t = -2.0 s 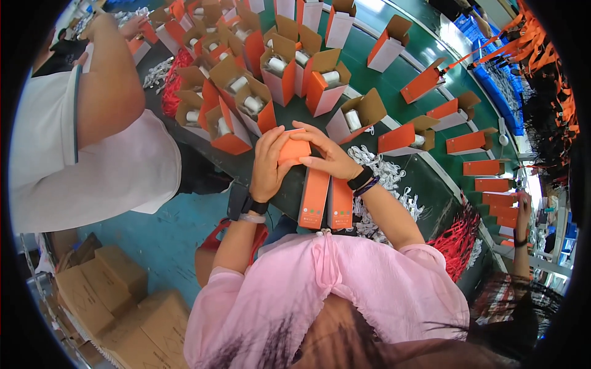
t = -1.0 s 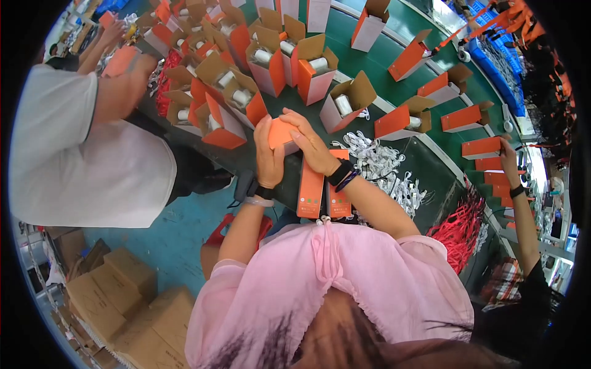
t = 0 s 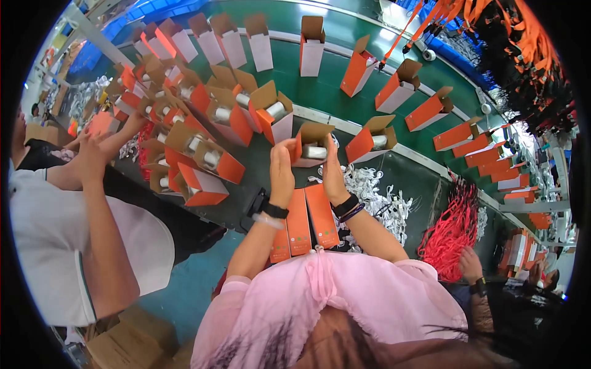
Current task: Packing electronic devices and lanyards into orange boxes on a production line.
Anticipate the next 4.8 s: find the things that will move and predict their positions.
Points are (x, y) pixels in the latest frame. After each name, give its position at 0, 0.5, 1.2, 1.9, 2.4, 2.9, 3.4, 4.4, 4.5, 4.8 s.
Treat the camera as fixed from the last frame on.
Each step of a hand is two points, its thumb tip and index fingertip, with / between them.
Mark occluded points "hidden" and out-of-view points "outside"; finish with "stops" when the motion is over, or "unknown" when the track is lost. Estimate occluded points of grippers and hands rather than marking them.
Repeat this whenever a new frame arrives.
orange product box: (311, 149) (301, 154) (301, 156) (301, 154) (303, 153) (304, 154) (308, 150) (252, 223) (257, 221) (263, 226)
left hand: (283, 147)/(292, 138) (296, 153)/(282, 134) (294, 163)/(298, 145) (293, 158)/(298, 142) (298, 163)/(290, 135) (305, 165)/(288, 134) (304, 161)/(292, 136) (247, 210)/(233, 209) (248, 211)/(237, 210) (255, 201)/(250, 191)
right hand: (332, 147)/(324, 132) (309, 153)/(310, 132) (314, 167)/(304, 152) (307, 166)/(300, 152) (305, 157)/(301, 145) (310, 161)/(307, 156) (309, 173)/(307, 165) (377, 199)/(369, 193) (379, 198)/(371, 192) (413, 174)/(412, 165)

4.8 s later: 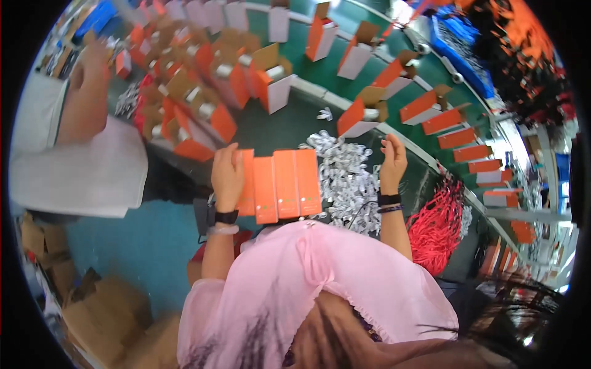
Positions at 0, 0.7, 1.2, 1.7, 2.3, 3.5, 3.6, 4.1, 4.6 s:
orange product box: (244, 182) (259, 159) stops
orange product box: (361, 114) (364, 111) (366, 122) (365, 116) (366, 113) (361, 113) (366, 111) (225, 155) (229, 165)
left hand: (239, 154)/(235, 146) (350, 112)/(348, 103) (355, 125)/(362, 122) (352, 130)/(356, 106) (352, 117)/(355, 104) (358, 126)/(355, 100) (364, 132)/(354, 97) (233, 174)/(204, 143) (237, 174)/(213, 161)
right hand: (389, 143)/(388, 135) (373, 113)/(365, 102) (368, 129)/(370, 126) (362, 133)/(364, 114) (364, 126)/(364, 112) (364, 117)/(367, 102) (376, 110)/(377, 97) (332, 142)/(326, 132) (311, 197)/(318, 172)

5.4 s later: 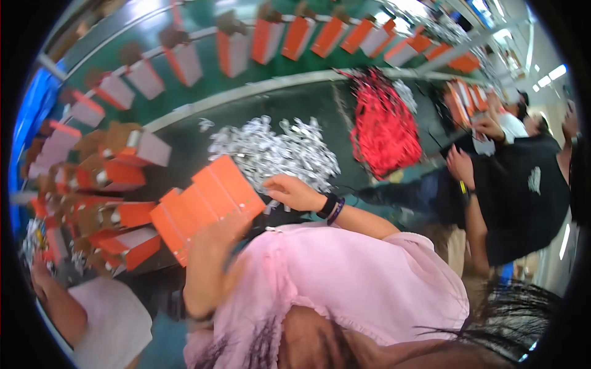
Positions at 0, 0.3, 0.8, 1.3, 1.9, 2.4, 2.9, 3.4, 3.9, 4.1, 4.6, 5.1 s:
red lanyard: hidden hidden (353, 139) (428, 81) (388, 138) (293, 150) (294, 132) (275, 144) (273, 105) (266, 26) hidden hidden
coiled white cable: hidden hidden hidden hidden hidden hidden (289, 141) (276, 136) (276, 95) (264, 25) hidden hidden
left hand: (247, 258)/(242, 223) (333, 289)/(402, 269) (439, 259)/(449, 255) (397, 133)/(390, 95) (378, 147)/(373, 141) (277, 144)/(274, 139) (281, 150)/(278, 147) (268, 136)/(268, 137) (275, 130)/(276, 112) (268, 138)/(266, 123) (276, 147)/(279, 140) (362, 145)/(367, 140)
right hand: (271, 193)/(265, 186) (319, 184)/(316, 175) (352, 147)/(353, 145) (429, 84)/(425, 63) (387, 144)/(380, 96) (310, 160)/(312, 165) (313, 130)/(311, 137) (295, 160)/(288, 157) (275, 102)/(270, 109) (267, 31)/(268, 26) (321, 92)/(316, 81) (391, 169)/(390, 166)

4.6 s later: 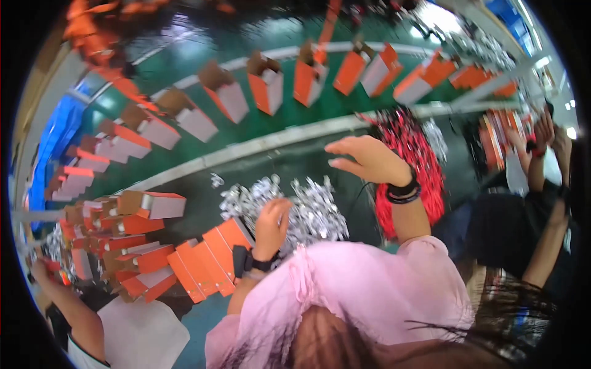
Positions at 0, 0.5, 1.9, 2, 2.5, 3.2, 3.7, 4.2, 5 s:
red lanyard: hidden (384, 204) (336, 205) (318, 221) (292, 220) (274, 219) (235, 180) (227, 173) (269, 92)
coiled white cable: hidden hidden hidden hidden hidden hidden (219, 178) (215, 170) (267, 84)
left hand: (286, 212)/(289, 205) (380, 203)/(387, 198) (320, 220)/(322, 207) (339, 247)/(345, 240) (338, 227)/(337, 226) (305, 225)/(306, 227) (221, 183)/(217, 173) (226, 175)/(223, 171) (269, 182)/(265, 170)
right hand: (335, 166)/(331, 149) (403, 237)/(404, 232) (358, 230)/(348, 225) (338, 249)/(331, 247) (308, 244)/(303, 241) (268, 226)/(269, 221) (247, 178)/(252, 183) (255, 172)/(256, 170) (272, 93)/(267, 89)

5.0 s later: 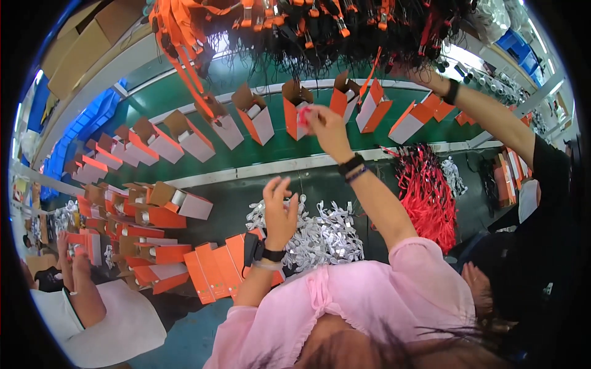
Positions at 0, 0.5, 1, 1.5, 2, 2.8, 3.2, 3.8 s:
red lanyard: hidden hidden (381, 220) (365, 213) (373, 220) (318, 227) (267, 205) (274, 197)
coiled white cable: hidden hidden hidden hidden hidden hidden (259, 206) (279, 190)
left hand: (295, 196)/(294, 184) (300, 218)/(304, 212) (367, 222)/(368, 216) (320, 191)/(317, 191) (365, 246)/(369, 226) (313, 224)/(310, 221) (256, 203)/(255, 199) (277, 203)/(274, 203)
right hand: (306, 117)/(302, 113) (321, 167)/(318, 161) (374, 278)/(376, 277) (393, 236)/(397, 220) (373, 247)/(365, 228) (304, 238)/(297, 200) (276, 210)/(277, 215) (294, 202)/(290, 199)

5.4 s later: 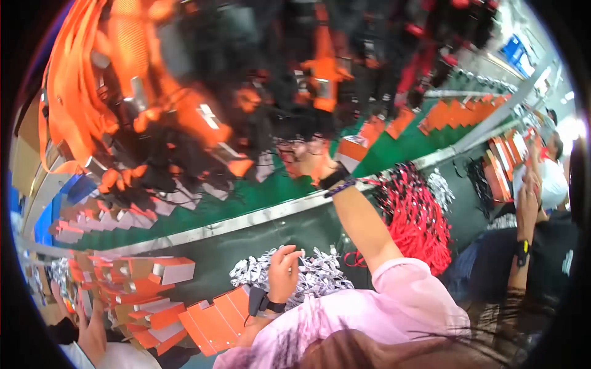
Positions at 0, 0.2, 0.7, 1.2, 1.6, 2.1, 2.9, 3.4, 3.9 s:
red lanyard: hidden hidden (364, 252) (323, 264) (312, 273) (297, 285) (300, 270) (294, 274) (283, 286)
open orange product box: (297, 161) (292, 155) (274, 158) stops
left hand: (299, 260)/(303, 253) (297, 261)/(300, 255) (348, 264)/(351, 257) (298, 261)/(295, 258) (328, 297)/(329, 287) (294, 288)/(293, 286) (298, 269)/(297, 269) (289, 271)/(289, 271) (283, 283)/(284, 282)
right hand: (283, 148)/(289, 151) (277, 148)/(289, 147) (402, 274)/(399, 264) (345, 275)/(343, 269) (297, 310)/(306, 306) (289, 304)/(273, 266) (321, 278)/(327, 283) (343, 266)/(347, 272) (373, 251)/(370, 264)

